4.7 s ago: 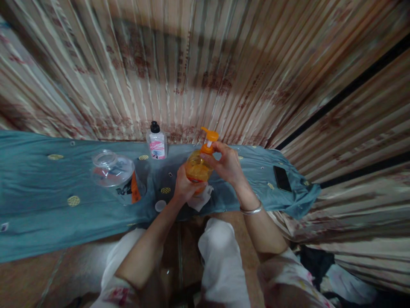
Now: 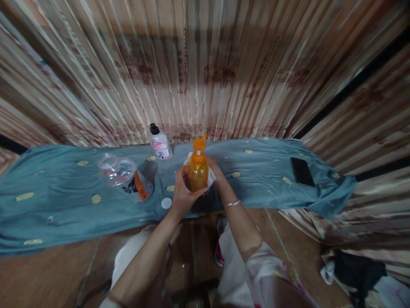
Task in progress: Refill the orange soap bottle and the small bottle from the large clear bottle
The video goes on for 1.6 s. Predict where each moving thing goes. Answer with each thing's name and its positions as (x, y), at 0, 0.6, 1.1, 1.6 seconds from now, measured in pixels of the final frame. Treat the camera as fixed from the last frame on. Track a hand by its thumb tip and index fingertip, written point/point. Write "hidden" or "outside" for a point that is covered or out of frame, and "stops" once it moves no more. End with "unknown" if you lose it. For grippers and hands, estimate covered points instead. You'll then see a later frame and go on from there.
orange pump soap bottle: (198, 172) (190, 174) (188, 171) (175, 166)
white paper tissue: (211, 177) (207, 177) (206, 183) (205, 188)
left hand: (207, 188)/(187, 168) (200, 191)/(180, 169) (197, 180)/(188, 170) (185, 175)/(178, 166)

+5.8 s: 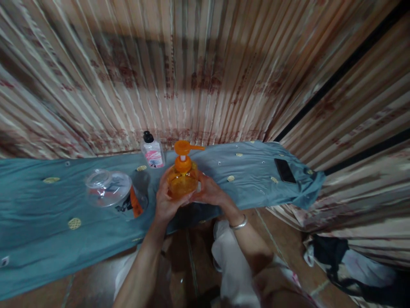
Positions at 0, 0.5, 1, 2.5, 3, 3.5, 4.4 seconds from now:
orange pump soap bottle: (183, 181) (203, 157) (208, 142) (213, 146) stops
left hand: (192, 192)/(175, 174) (206, 171)/(195, 156) (209, 153)/(204, 141) (206, 151)/(208, 143) (204, 154)/(205, 142) (206, 160)/(198, 144) (182, 191)/(166, 173)
right hand: (183, 199)/(183, 175) (202, 174)/(204, 159) (202, 155)/(206, 141) unknown

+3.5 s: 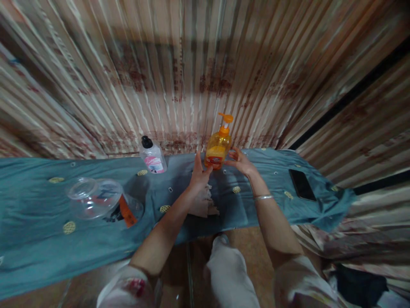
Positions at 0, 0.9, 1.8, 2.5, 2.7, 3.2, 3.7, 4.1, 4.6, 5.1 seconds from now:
small clear bottle with pink label and black pump: (152, 157) (157, 159) (182, 210) (184, 219) stops
left hand: (211, 167)/(203, 149) (181, 201)/(166, 180) (196, 217)/(175, 187) (197, 228)/(185, 196) (196, 226)/(183, 195) (196, 225)/(182, 194) stops
right hand: (221, 162)/(226, 148) (152, 161)/(157, 146) (175, 202)/(185, 188) (179, 204)/(185, 196) (178, 207)/(192, 191) (177, 206)/(188, 192) (177, 207)/(188, 194) (178, 207)/(189, 192) stops

